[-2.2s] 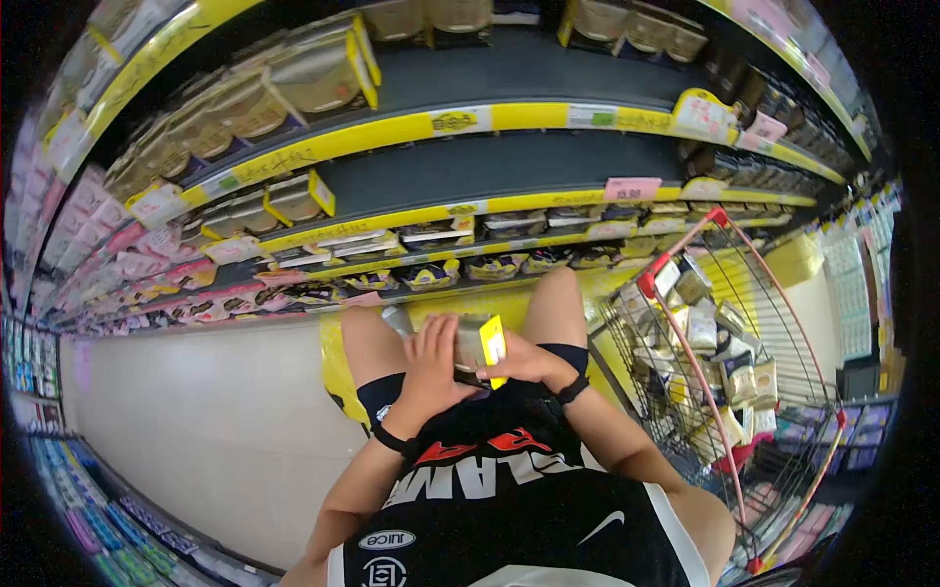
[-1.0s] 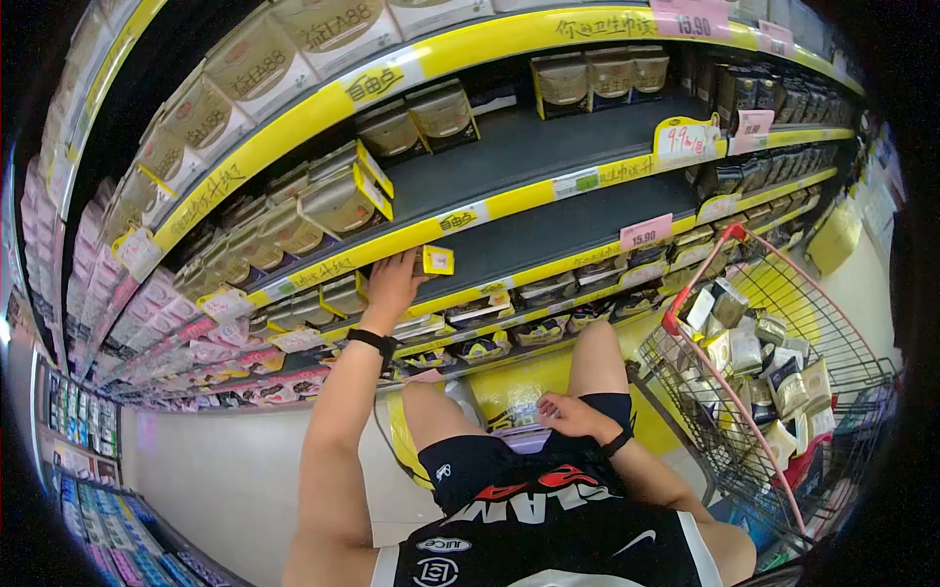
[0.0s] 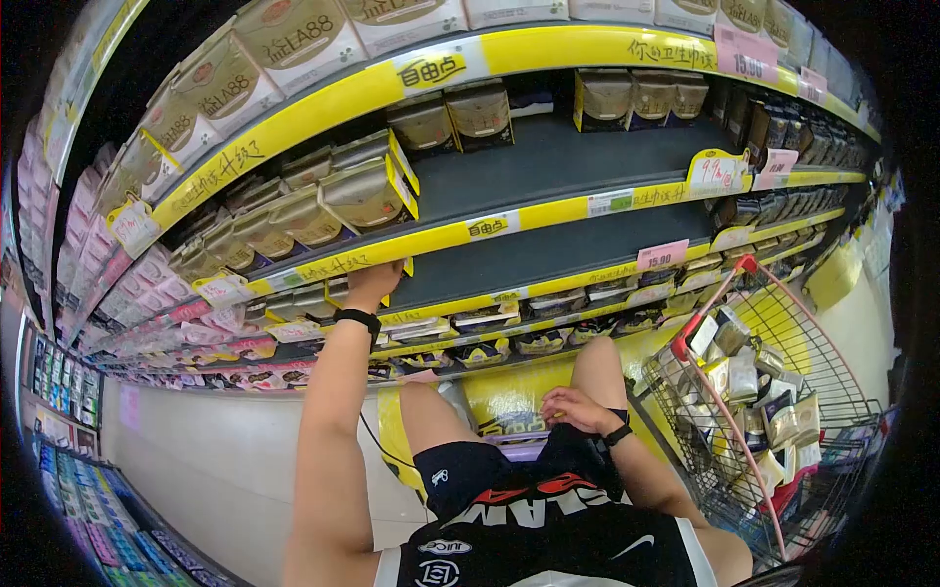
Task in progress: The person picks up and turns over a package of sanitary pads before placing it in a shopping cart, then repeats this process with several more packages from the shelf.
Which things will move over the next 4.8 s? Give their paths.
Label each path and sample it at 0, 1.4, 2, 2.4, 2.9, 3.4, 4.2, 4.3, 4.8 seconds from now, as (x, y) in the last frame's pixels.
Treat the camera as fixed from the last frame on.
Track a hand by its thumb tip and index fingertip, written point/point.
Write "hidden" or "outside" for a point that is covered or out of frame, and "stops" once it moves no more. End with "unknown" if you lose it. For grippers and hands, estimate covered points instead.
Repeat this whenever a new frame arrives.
gold sanitary pad pack with yellow sides: (397, 269) (378, 270) stops
gold and black sanitary pad pack with yellow sides: hidden hidden hidden hidden hidden hidden (766, 365) (764, 364) (757, 335)
left hand: (400, 259)/(394, 238) (380, 263)/(371, 246) (380, 264)/(372, 247) (396, 274)/(379, 246) (392, 288)/(380, 251) (396, 285)/(381, 255) (500, 449)/(498, 437) (518, 456)/(517, 445) (550, 463)/(550, 450)
right hand: (549, 403)/(544, 402) (557, 395)/(545, 396) (558, 395)/(549, 395) (560, 394)/(549, 395) (560, 395)/(550, 394) (590, 398)/(585, 392) (754, 360)/(771, 353) (758, 356)/(771, 353) (771, 346)/(769, 346)

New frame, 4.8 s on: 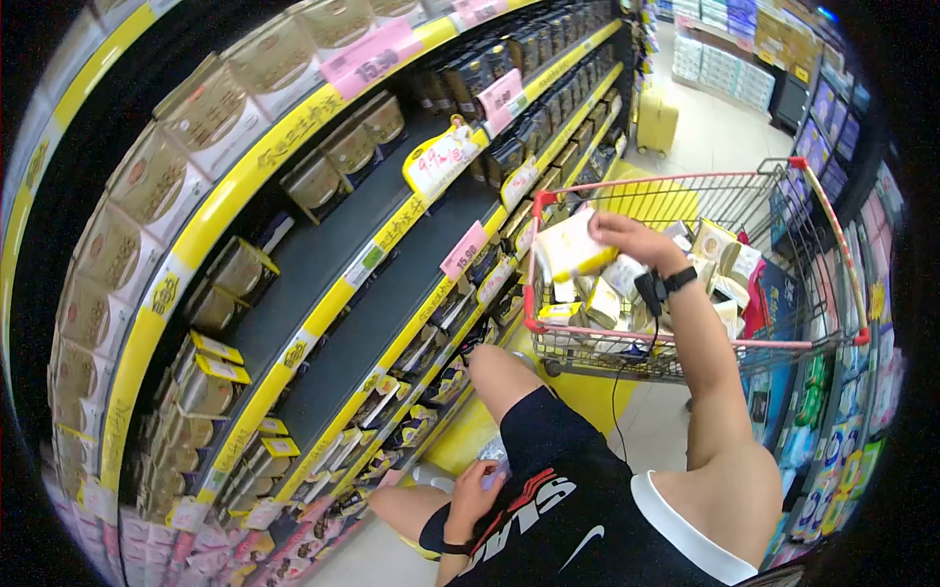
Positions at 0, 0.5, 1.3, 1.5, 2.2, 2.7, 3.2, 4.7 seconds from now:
gold and black sanitary pad pack with yellow sides: (574, 245) (429, 459) (455, 444) (455, 443) (449, 441) (465, 438) (446, 432) (455, 462)
left hand: (503, 474)/(495, 465) (449, 474)/(422, 465) (472, 478)/(417, 461) (474, 477)/(425, 458) (472, 468)/(431, 447) (484, 465)/(458, 447) (462, 461)/(435, 450) (434, 474)/(419, 465)
right hand: (594, 241)/(594, 242) (457, 459)/(448, 450) (455, 432)/(451, 416) (456, 432)/(450, 419) (446, 426)/(441, 423) (459, 404)/(445, 426) (456, 433)/(449, 417) (459, 430)/(454, 445)

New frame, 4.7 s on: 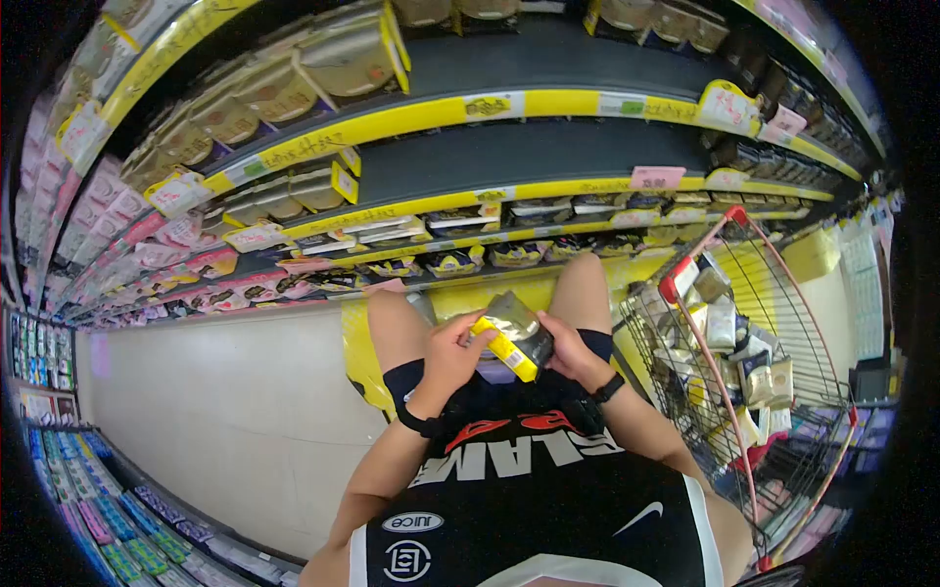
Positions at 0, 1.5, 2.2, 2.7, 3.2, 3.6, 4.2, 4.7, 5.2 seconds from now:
gold and black sanitary pad pack with yellow sides: (513, 336) (501, 318) (504, 326) (564, 212) (547, 9) (468, 40) (440, 46) stops
left hand: (492, 334)/(484, 312) (494, 328)/(470, 296) (499, 342)/(483, 305) (509, 347)/(494, 313) (502, 365)/(495, 341) (503, 371)/(498, 349) (508, 375)/(505, 355) (506, 376)/(504, 358) (507, 381)/(502, 365)
right hand: (539, 311)/(516, 318) (517, 355)/(516, 300) (512, 352)/(516, 311) (565, 236)/(599, 172) (549, 28)/outside (490, 37)/(491, 2) (473, 42)/(466, 21) (470, 54)/(482, 13) (670, 101)/(657, 94)

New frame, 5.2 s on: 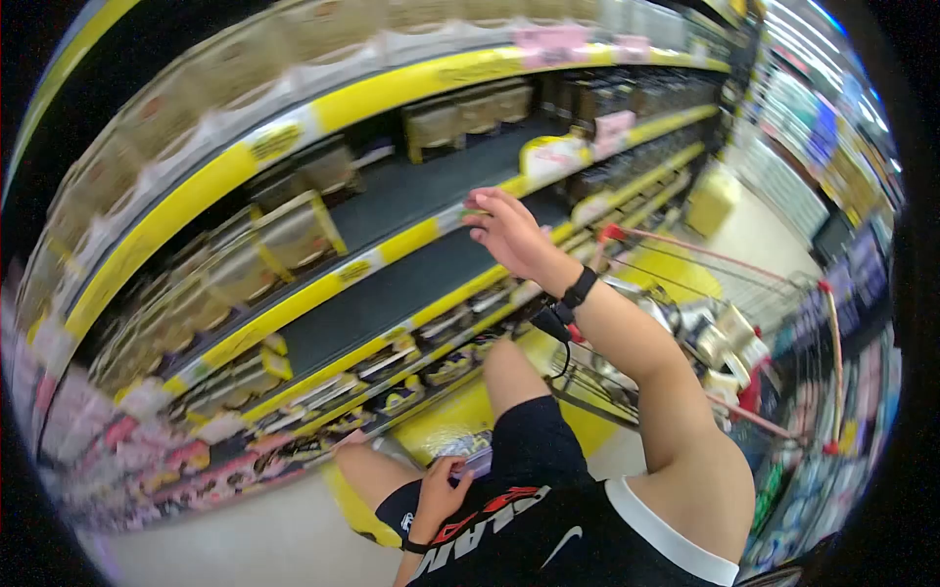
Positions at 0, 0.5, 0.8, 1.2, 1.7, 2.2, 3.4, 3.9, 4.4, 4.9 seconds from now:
gold and black sanitary pad pack with yellow sides: hidden (631, 336) (631, 336) (613, 340) (601, 326) (589, 337) (485, 448) (435, 449) (456, 431) (451, 447)
left hand: (472, 472)/(463, 462) (497, 455)/(491, 443) (504, 458)/(498, 447) (497, 458)/(490, 447) (495, 460)/(488, 448) (495, 460)/(488, 448) (484, 463)/(469, 435) (448, 452)/(420, 438) (436, 436)/(437, 431) (431, 441)/(430, 440)
right hand: (481, 199)/(472, 197) (639, 256)/(636, 266) (597, 330)/(595, 322) (593, 346)/(608, 341) (605, 298)/(611, 289) (594, 355)/(597, 329) (461, 414)/(443, 430) (457, 425)/(448, 425) (472, 436)/(461, 423) (462, 442)/(450, 436)

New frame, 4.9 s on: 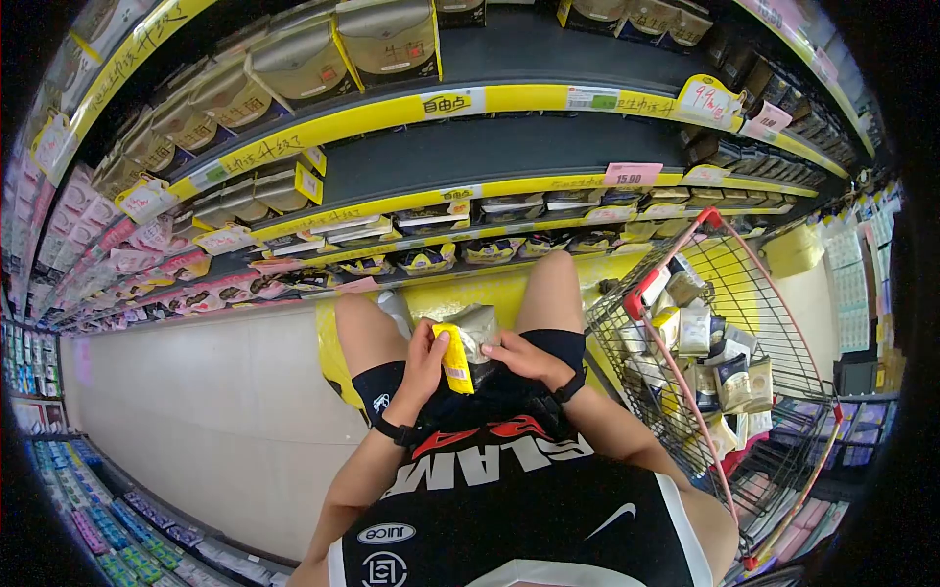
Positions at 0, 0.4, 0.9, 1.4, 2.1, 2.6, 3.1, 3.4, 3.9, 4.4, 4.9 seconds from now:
gold and black sanitary pad pack with yellow sides: (466, 348) (469, 348) (464, 326) (472, 339) (471, 351) (373, 228) (358, 159) (350, 154) stops
left hand: (448, 332)/(446, 330) (462, 339)/(449, 334) (469, 341)/(453, 317) (444, 335)/(451, 329) (469, 371)/(454, 333) (367, 257)/(348, 217) (354, 172)/(337, 132) (343, 161)/(333, 125) (345, 148)/(349, 124) (338, 144)/(335, 130) (342, 143)/(339, 126)
right hand: (479, 348)/(468, 333) (480, 348)/(468, 336) (488, 332)/(484, 309) (485, 337)/(480, 314) (481, 379)/(474, 319) (525, 327)/(532, 296) (520, 331)/(524, 314) (520, 331)/(524, 317) (518, 330)/(523, 317) stops

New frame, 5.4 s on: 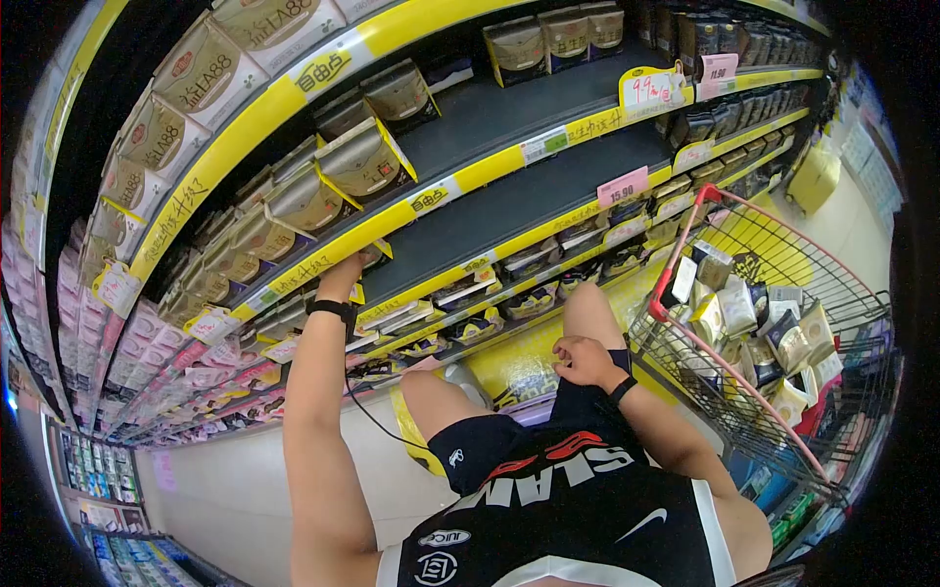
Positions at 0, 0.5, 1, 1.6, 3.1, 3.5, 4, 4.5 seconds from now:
gold and blue sanitary pad pack: (712, 266) (712, 266) (712, 266) (708, 263) (544, 320) (489, 370) (537, 373) (514, 370)
left hand: (369, 257)/(359, 234) (460, 364)/(450, 349) (514, 417)/(509, 406) (540, 409)/(536, 397) (526, 400)/(516, 375) (483, 396)/(454, 374) (530, 412)/(500, 387) (479, 386)/(478, 382)
right hand: (558, 366)/(559, 353) (556, 370)/(558, 357) (571, 293)/(564, 286) (719, 239)/(710, 254) (572, 338)/(576, 322) (511, 416)/(499, 389) (529, 371)/(530, 345) (533, 363)/(530, 343)

